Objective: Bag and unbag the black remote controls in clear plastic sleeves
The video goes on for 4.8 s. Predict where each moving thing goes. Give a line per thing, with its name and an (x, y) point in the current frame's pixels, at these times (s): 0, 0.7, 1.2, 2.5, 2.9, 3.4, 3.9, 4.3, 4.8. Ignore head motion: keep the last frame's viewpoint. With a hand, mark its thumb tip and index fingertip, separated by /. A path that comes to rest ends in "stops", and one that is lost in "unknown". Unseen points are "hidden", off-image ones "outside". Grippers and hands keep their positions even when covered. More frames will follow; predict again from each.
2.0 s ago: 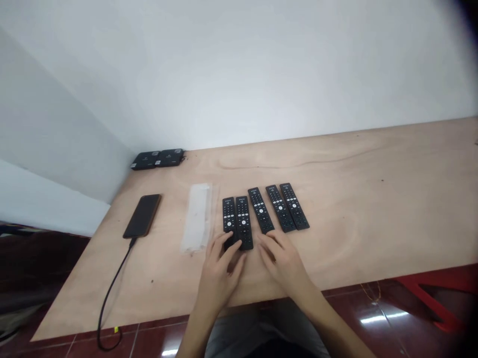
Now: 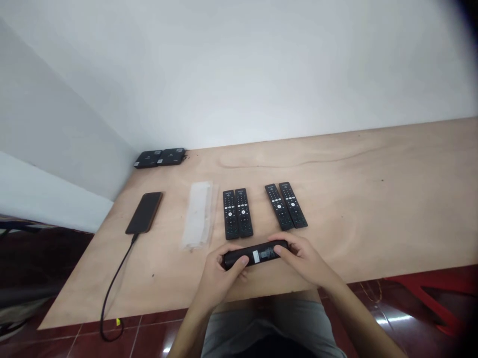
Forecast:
black remote control: (256, 255) (261, 261) (262, 257) (264, 253) (266, 249) (264, 252) (263, 256) stops
left hand: (248, 256)/(244, 253) (252, 263)/(249, 250) (244, 262)/(244, 256) (228, 265)/(229, 247) (229, 260)/(230, 243) (230, 262)/(233, 244) (241, 265)/(247, 250) stops
right hand: (275, 245)/(268, 240) (278, 267)/(270, 248) (281, 263)/(272, 246) (281, 260)/(274, 244) (282, 256)/(275, 241) (281, 258)/(274, 243) (280, 263)/(272, 246) (278, 265)/(271, 247) (280, 257)/(273, 247)

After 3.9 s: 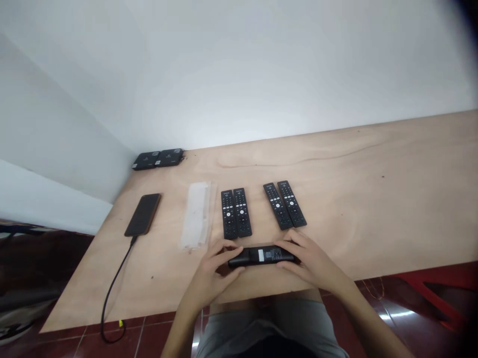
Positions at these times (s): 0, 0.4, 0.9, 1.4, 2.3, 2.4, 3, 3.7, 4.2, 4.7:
black remote control: (261, 256) (260, 257) (260, 255) (269, 265) (261, 221) (258, 217) (254, 210) stops
black remote control: (278, 206) (278, 206) (278, 206) (278, 206) (278, 206) (278, 206) (278, 206) (277, 209) (290, 245) (284, 269)
left hand: (240, 265)/(246, 250) (244, 266)/(252, 251) (244, 264)/(249, 249) (245, 249)/(243, 237) (238, 246)/(245, 237) (238, 246)/(245, 238) (238, 247)/(246, 237) (238, 246)/(244, 240) (237, 245)/(243, 242) (244, 259)/(249, 242)
right hand: (279, 262)/(271, 245) (278, 264)/(270, 247) (279, 257)/(272, 246) (288, 279)/(279, 255) (261, 238)/(271, 215) (256, 233)/(267, 210) (262, 235)/(258, 222) (280, 240)/(274, 226) (294, 258)/(291, 245) (298, 268)/(290, 264)

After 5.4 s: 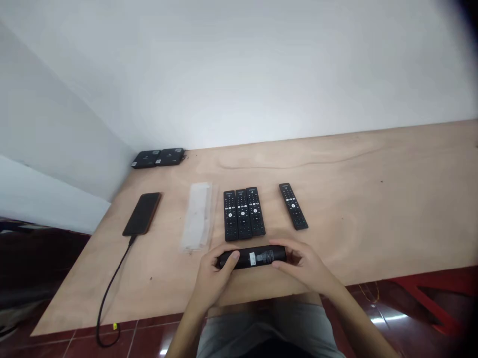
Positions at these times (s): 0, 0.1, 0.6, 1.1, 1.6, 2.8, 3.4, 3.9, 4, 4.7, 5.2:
black remote control: (252, 258) (253, 257) (256, 260) (258, 260) (265, 266) (273, 259) (274, 257) (270, 262) (269, 263) (283, 270) (298, 238)
left hand: (237, 252)/(239, 252) (241, 256)/(241, 252) (246, 260)/(244, 252) (245, 260)/(243, 250) (249, 278)/(251, 257) (236, 273)/(234, 254) (233, 271)/(233, 251) (249, 272)/(255, 255) (251, 273)/(257, 256) (252, 271)/(257, 256) (251, 268)/(254, 263)
right hand: (273, 264)/(268, 243) (274, 261)/(268, 242) (271, 269)/(265, 245) (275, 268)/(267, 245) (282, 277)/(271, 256) (290, 266)/(281, 248) (291, 265)/(283, 247) (286, 271)/(277, 252) (285, 272)/(276, 253) (300, 263)/(301, 273) (305, 256)/(303, 235)

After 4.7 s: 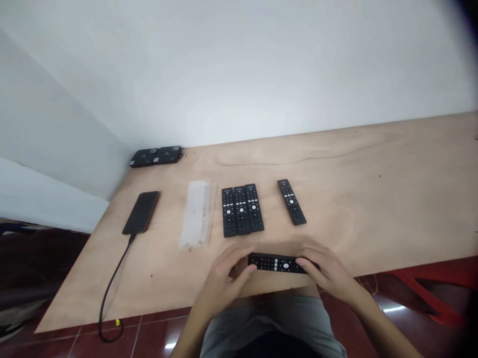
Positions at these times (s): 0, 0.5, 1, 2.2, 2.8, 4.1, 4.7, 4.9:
black remote control: (281, 265) (296, 233) (272, 218) (267, 206) stops
black remote control: (291, 202) (291, 202) (291, 202) (307, 220) (255, 244) (254, 245) (258, 258) (260, 258)
left hand: (251, 266)/(255, 252) (250, 263)/(253, 259) (251, 264)/(253, 261) (246, 259)/(244, 241) (231, 249)/(229, 242) (229, 243)/(228, 242) (249, 260)/(248, 250) (249, 260)/(250, 249)
right hand: (298, 258)/(300, 268) (304, 250)/(302, 230) (274, 243)/(273, 218) (326, 232)/(316, 229) (280, 236)/(277, 229) (276, 242)/(271, 230) (273, 264)/(267, 246) (275, 266)/(268, 246)

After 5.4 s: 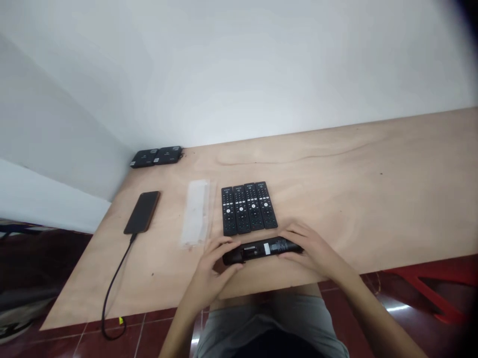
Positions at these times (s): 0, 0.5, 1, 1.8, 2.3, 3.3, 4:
black remote control: (267, 249) (270, 246) (269, 246) (261, 254) (260, 254) (305, 214) (279, 202)
left hand: (240, 263)/(242, 245) (233, 263)/(231, 242) (231, 265)/(229, 244) (245, 265)/(249, 253) (248, 264)/(255, 253) (247, 264)/(251, 256) (246, 261)/(250, 262)
right hand: (280, 255)/(273, 239) (284, 252)/(277, 235) (283, 252)/(277, 236) (275, 261)/(269, 244) (272, 264)/(268, 247) (315, 217)/(313, 220) (286, 203)/(283, 201)

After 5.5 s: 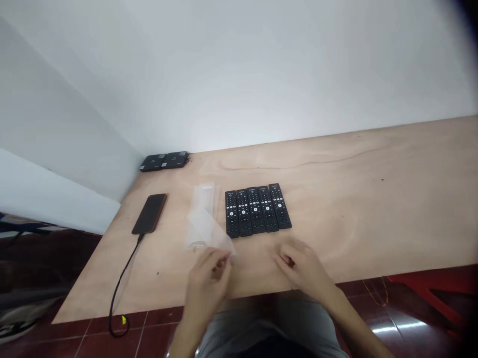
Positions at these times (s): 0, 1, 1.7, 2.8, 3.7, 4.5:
black remote control: (232, 214) (232, 214) (232, 214) (232, 214) (274, 262) (288, 262)
clear plastic sleeve: (212, 233) (242, 262) (245, 275) (208, 279) (197, 272) (222, 265)
left hand: (227, 259)/(232, 256) (266, 282)/(276, 256) (269, 283)/(278, 256) (233, 278)/(235, 257) (223, 273)/(223, 252) (249, 272)/(250, 253)
right hand: (275, 254)/(287, 268) (279, 265)/(275, 272) (282, 262)/(274, 264) (251, 246)/(238, 243) (290, 276)/(278, 265) (305, 273)/(295, 264)

